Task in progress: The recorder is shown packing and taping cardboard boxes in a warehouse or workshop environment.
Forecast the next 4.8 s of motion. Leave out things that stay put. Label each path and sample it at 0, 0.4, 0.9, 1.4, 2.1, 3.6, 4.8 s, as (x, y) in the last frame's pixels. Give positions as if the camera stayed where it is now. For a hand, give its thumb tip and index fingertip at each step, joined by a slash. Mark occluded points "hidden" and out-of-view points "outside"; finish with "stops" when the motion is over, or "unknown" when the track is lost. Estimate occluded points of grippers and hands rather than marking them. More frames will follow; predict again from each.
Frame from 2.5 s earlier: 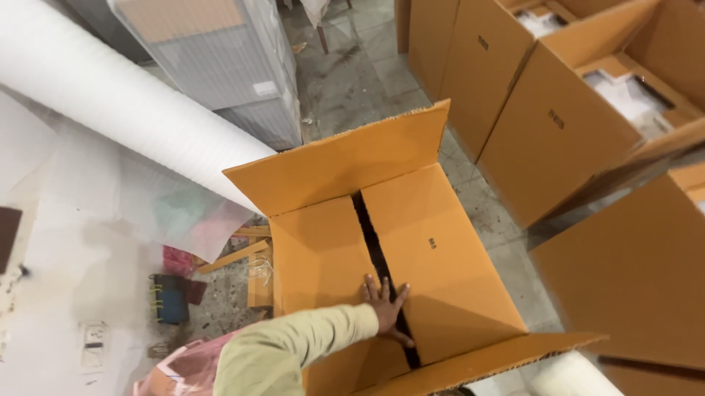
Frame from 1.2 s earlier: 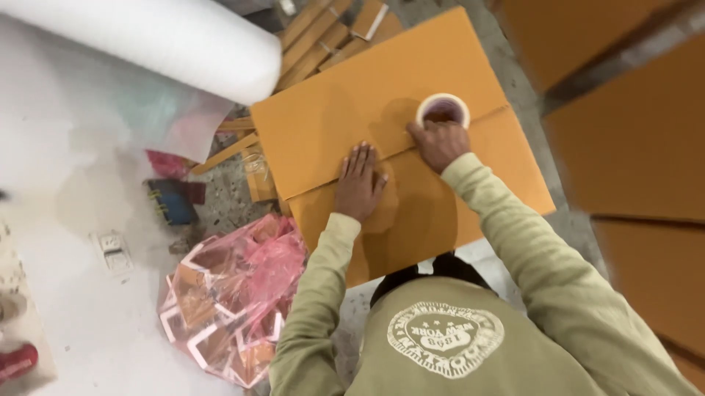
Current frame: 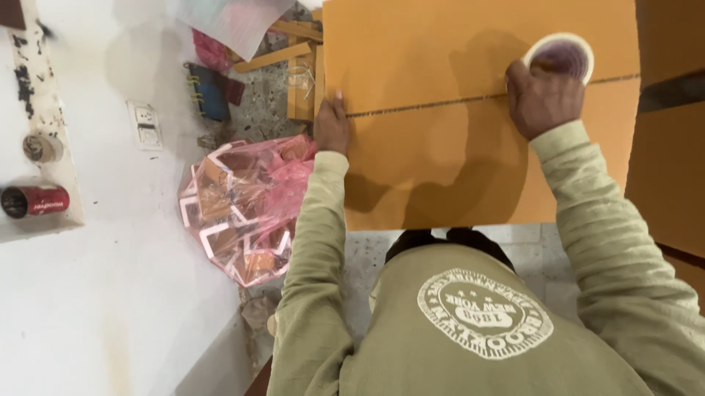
roll of clear packing tape: (559, 62) (543, 64) (528, 65) (484, 31) (473, 20) (470, 61) (463, 245)
left hand: (340, 95)/(336, 108) (433, 124)/(420, 86) (432, 126)/(421, 86) (476, 29)/outside outside (434, 137)/(427, 100) (494, 70)/(501, 20)
right hand: (510, 75)/(521, 85) (506, 80)/(516, 88) (539, 58)/(533, 64) (503, 33)/(494, 28) (469, 51)/(508, 5) (481, 54)/(483, 44) (460, 240)/(480, 231)

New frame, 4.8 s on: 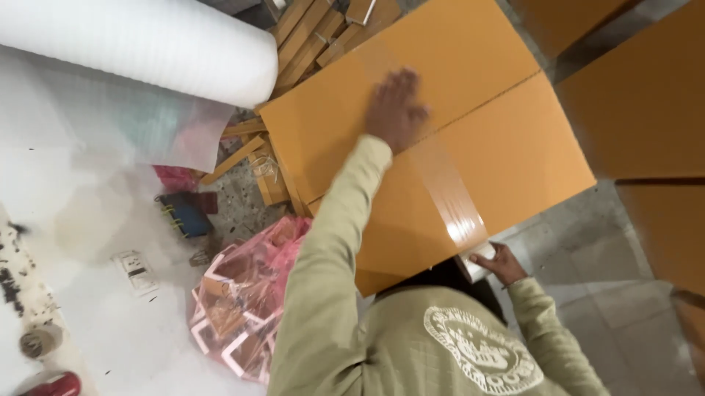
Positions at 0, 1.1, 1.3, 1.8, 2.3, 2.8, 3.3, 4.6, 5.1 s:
roll of clear packing tape: (476, 262) (476, 266) (469, 272) (563, 327) (494, 253) (458, 240) (472, 310) (358, 187) (362, 174)
left hand: (428, 113)/(414, 75) (494, 258)/(495, 249) (493, 248)/(489, 245) (470, 254)/(485, 240) (421, 253)/(418, 235) (425, 251)/(419, 231) (474, 303)/(460, 276) (291, 225)/(291, 227) (303, 220)/(300, 208)
right hand: (471, 259)/(484, 242) (485, 256)/(487, 231) (482, 243)/(476, 239) (570, 315)/(563, 306) (506, 264)/(511, 241) (464, 240)/(470, 227) (479, 326)/(470, 280) (339, 178)/(342, 171) (346, 161)/(349, 156)

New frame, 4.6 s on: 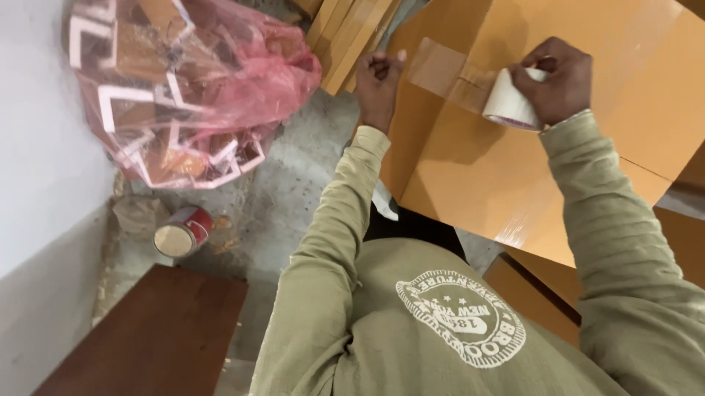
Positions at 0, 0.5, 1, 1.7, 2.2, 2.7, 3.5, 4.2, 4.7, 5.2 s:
roll of clear packing tape: (515, 99) (526, 92) (528, 95) (517, 87) (565, 107) (656, 175) (621, 167) (642, 184) (668, 180) (623, 162)
left hand: (401, 53)/(385, 54) (429, 65)/(419, 47) (434, 73)/(426, 59) (453, 115)/(462, 25) (438, 108)/(464, 28) (416, 100)/(442, 24) (606, 150)/(604, 116) (676, 172)/(679, 161) (609, 154)/(601, 152) (590, 251)/(582, 239)
right hand: (510, 70)/(526, 69) (532, 63)/(545, 63) (545, 64)/(556, 70) (529, 65)/(536, 63) (573, 120)/(557, 100) (648, 186)/(639, 164) (624, 173)/(606, 162) (651, 174)/(647, 146) (649, 185)/(641, 177) (634, 160)/(630, 148)

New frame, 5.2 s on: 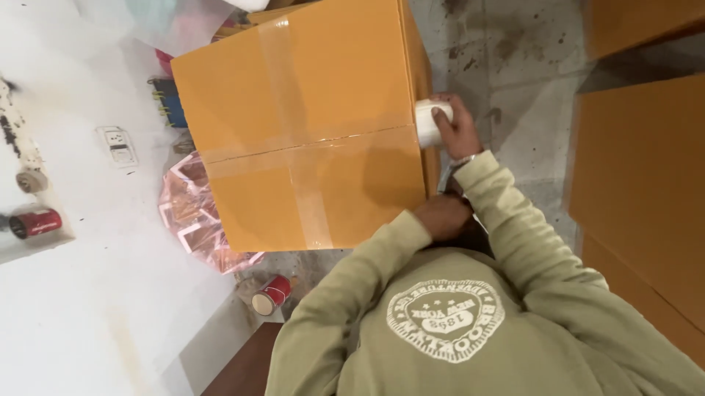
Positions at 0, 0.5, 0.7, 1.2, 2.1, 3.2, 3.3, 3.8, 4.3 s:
roll of clear packing tape: (433, 122) (455, 119) (440, 135) (515, 191) (280, 139) (410, 171) (394, 190) (281, 150) (314, 214)
left hand: (468, 223)/(465, 212) (402, 147)/(384, 116) (409, 150)/(385, 118) (233, 130)/(200, 136) (208, 151)/(220, 131) (240, 162)/(208, 146) (267, 158)/(243, 134) (237, 111)/(240, 93) (288, 172)/(299, 154)
right hand: (436, 116)/(435, 104) (448, 117)/(447, 103) (439, 116)/(443, 110) (524, 192)/(518, 167) (280, 168)/(271, 160) (394, 164)/(399, 160) (378, 187)/(381, 181) (272, 188)/(279, 181) (319, 211)/(318, 201)

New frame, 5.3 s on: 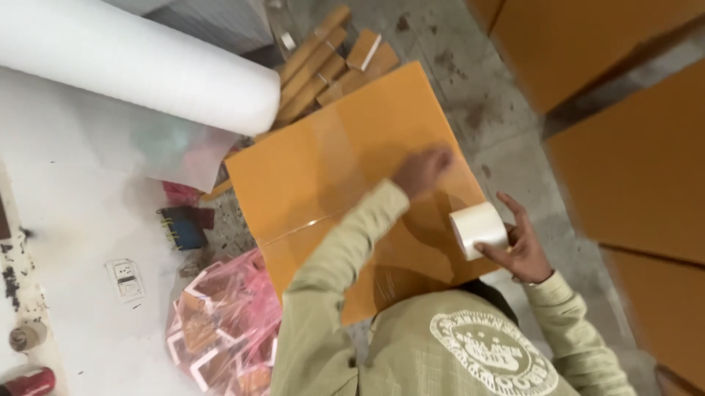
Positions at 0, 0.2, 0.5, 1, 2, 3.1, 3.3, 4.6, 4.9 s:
roll of clear packing tape: (478, 230) (500, 240) (494, 208) (500, 192) (528, 283) (493, 254) (495, 253) (538, 281) (533, 300)
left hand: (446, 155)/(442, 154) (410, 67)/(408, 71) (411, 60)/(404, 57) (410, 60)/(404, 56) (426, 82)/(410, 82) (502, 232)/(509, 217) (498, 230)/(505, 225) (521, 244)/(517, 243) (485, 256)/(491, 242)
right hand: (479, 248)/(501, 196) (498, 249)/(504, 215) (491, 219)/(497, 192) (496, 205)/(504, 177) (523, 282)/(530, 251) (502, 241)/(504, 232) (510, 251)/(511, 240) (507, 276)/(504, 272) (541, 298)/(539, 285)

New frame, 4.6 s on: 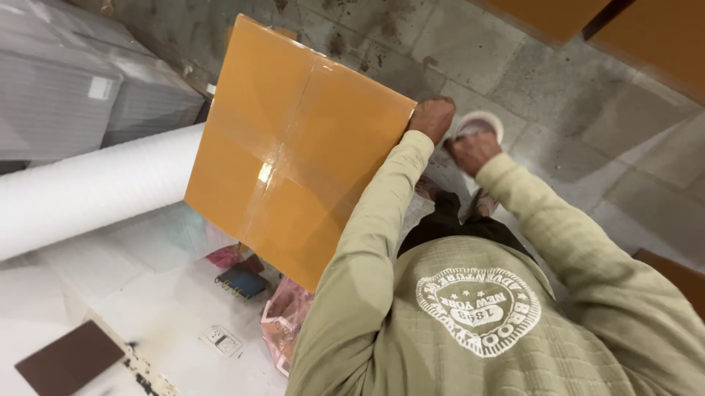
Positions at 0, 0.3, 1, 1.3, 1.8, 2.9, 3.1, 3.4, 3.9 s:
roll of clear packing tape: (478, 131) (475, 150) (441, 123) (404, 85) (478, 147) (301, 134) (267, 219) (232, 281) (241, 299)
left hand: (445, 111)/(444, 113) (441, 145)/(439, 130) (380, 120)/(380, 109) (395, 98)/(393, 80) (363, 78)/(361, 79) (254, 253)/(236, 267) (251, 281)/(241, 277) (231, 283)/(226, 271) (177, 219)/(180, 221)
right hand: (447, 147)/(449, 146) (477, 143)/(473, 134) (445, 121)/(447, 104) (402, 73)/(397, 74) (480, 129)/(480, 129) (313, 146)/(297, 147) (286, 238)/(273, 240) (252, 288)/(227, 266) (244, 307)/(236, 288)

